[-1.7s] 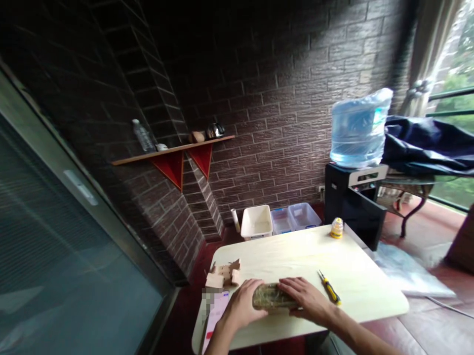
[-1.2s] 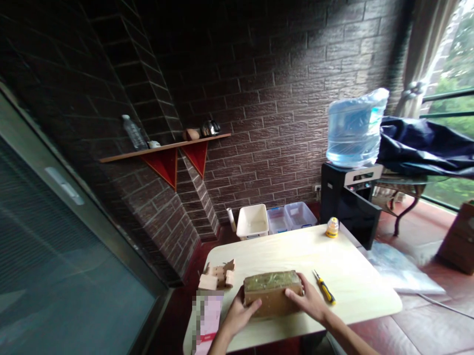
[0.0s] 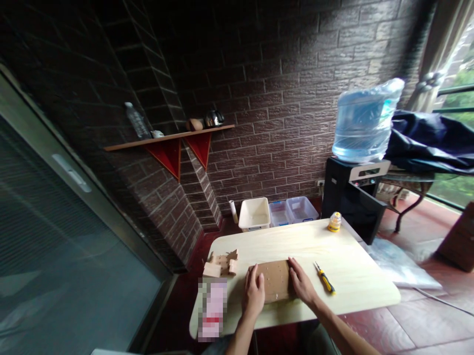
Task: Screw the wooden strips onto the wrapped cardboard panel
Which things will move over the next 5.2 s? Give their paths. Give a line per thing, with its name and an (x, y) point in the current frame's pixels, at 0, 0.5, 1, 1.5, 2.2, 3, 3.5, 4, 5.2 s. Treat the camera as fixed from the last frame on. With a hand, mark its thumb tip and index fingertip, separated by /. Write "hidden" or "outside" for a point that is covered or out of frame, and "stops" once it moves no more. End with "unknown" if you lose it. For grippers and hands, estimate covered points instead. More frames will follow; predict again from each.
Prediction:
tape-wrapped cardboard panel: (274, 281) (272, 279) (272, 279) (272, 279) (272, 279) (272, 279) (272, 279) (272, 279) (271, 266)
hook-shaped wooden strip: (217, 270) (217, 270) (219, 267) (220, 261) (319, 282) (280, 247) (278, 250) (292, 250) (285, 246)
left hand: (261, 276)/(258, 266) (204, 264)/(203, 265) (215, 265)/(211, 276) (213, 260)/(213, 265) (266, 312)/(264, 306) (257, 264)/(252, 256) (226, 246)/(229, 245) (228, 250)/(231, 252) (258, 244)/(259, 245)
right hand: (292, 269)/(290, 260) (307, 283)/(305, 274) (297, 280)/(297, 272) (299, 282)/(302, 271) (311, 277)/(304, 289) (282, 234)/(280, 236) (282, 238)/(276, 244) (295, 232)/(287, 239) (287, 232)/(283, 240)

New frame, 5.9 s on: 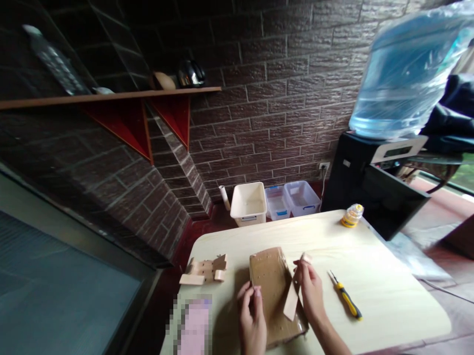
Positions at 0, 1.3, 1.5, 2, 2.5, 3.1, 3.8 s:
tape-wrapped cardboard panel: (276, 295) (269, 253) stops
hook-shaped wooden strip: (295, 287) (284, 246) (284, 246) (281, 246) (280, 246) (269, 267) (275, 263)
left hand: (256, 293)/(258, 290) (246, 258)/(248, 253) (243, 260)/(243, 258) (241, 267)/(245, 264) (240, 275)/(241, 266) (253, 270)/(250, 263) (259, 265)/(259, 261)
right hand: (304, 262)/(295, 267) (292, 243)/(292, 253) (292, 243)/(292, 253) (290, 243)/(290, 253) (290, 242)/(290, 252) (282, 265)/(282, 268) (289, 256)/(288, 259)

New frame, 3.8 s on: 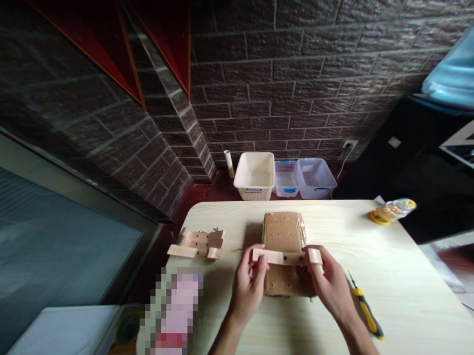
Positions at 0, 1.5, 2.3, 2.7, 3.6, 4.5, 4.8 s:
hook-shaped wooden strip: (286, 258) (281, 256) (313, 237) (331, 233) (310, 286) (344, 242) (334, 247)
left hand: (264, 258)/(264, 250) (282, 270)/(283, 270) (268, 260)/(270, 255) (250, 198)/(250, 191) (308, 275)/(309, 314) (273, 289)/(276, 276) (270, 281)/(275, 280)
right hand: (307, 255)/(303, 255) (292, 262)/(296, 271) (318, 246)/(316, 260) (340, 240)/(332, 262) (311, 264)/(303, 258) (344, 245)/(350, 263) (340, 243)/(337, 250)

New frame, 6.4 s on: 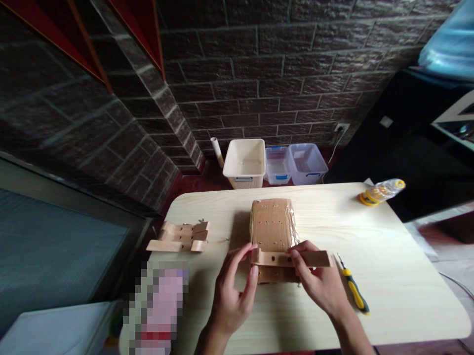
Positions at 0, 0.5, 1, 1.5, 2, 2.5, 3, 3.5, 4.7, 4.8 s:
hook-shaped wooden strip: (287, 259) (287, 268) (285, 274) stops
left hand: (253, 269)/(251, 247) (252, 280)/(255, 259) (249, 287)/(253, 264) (251, 286)/(253, 263) (251, 285)/(253, 262) (251, 284)/(254, 261) (251, 285)/(253, 260) (252, 285)/(254, 261) (216, 273)/(211, 252) (197, 269)/(189, 253)
right hand: (292, 254)/(291, 260) (310, 253)/(301, 264) (306, 263)/(302, 276) (300, 266)/(299, 276) (301, 265)/(299, 277) (306, 265)/(301, 275) (318, 269)/(301, 272) (324, 269)/(303, 272) (367, 262)/(319, 253) (364, 254)/(321, 248)

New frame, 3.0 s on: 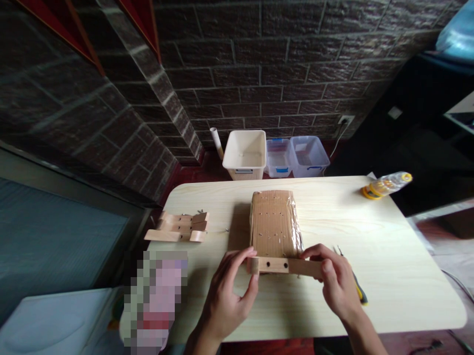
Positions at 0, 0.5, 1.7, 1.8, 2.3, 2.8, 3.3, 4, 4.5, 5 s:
small metal screw: (224, 231) (224, 231) (224, 231) (224, 231) (224, 231) hidden hidden outside outside (333, 315)
left hand: (251, 276)/(253, 251) (252, 276)/(254, 252) (215, 264)/(210, 243) (195, 259)/(186, 243) (217, 249)/(219, 235) (227, 232)/(228, 227) (231, 232)/(236, 229) outside outside (263, 307)/(245, 253)
right hand: (320, 261)/(302, 264) (327, 262)/(304, 264) (372, 255)/(321, 246) (368, 247)/(323, 241) (392, 278)/(348, 260) (375, 293)/(335, 272) (390, 291)/(347, 280) outside outside (366, 334)/(337, 315)

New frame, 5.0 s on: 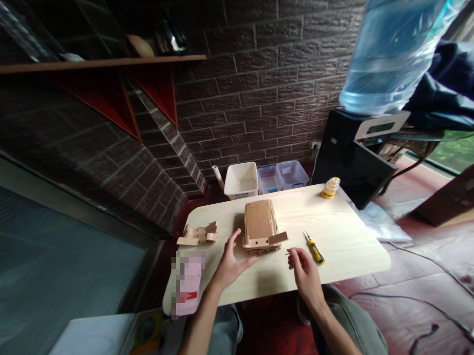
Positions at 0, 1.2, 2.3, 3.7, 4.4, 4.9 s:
hook-shaped wooden strip: (265, 241) (261, 241) (261, 240) (255, 241) (255, 242) (251, 243)
small metal screw: (287, 254) (265, 231) (263, 233) hidden hidden hidden
left hand: (251, 258)/(240, 233) (257, 245)/(255, 239) (256, 244)/(255, 238) (254, 246)/(253, 238) stops
right hand: (295, 251)/(289, 253) (266, 230)/(263, 232) (265, 231)/(262, 235) (264, 241)/(263, 243) stops

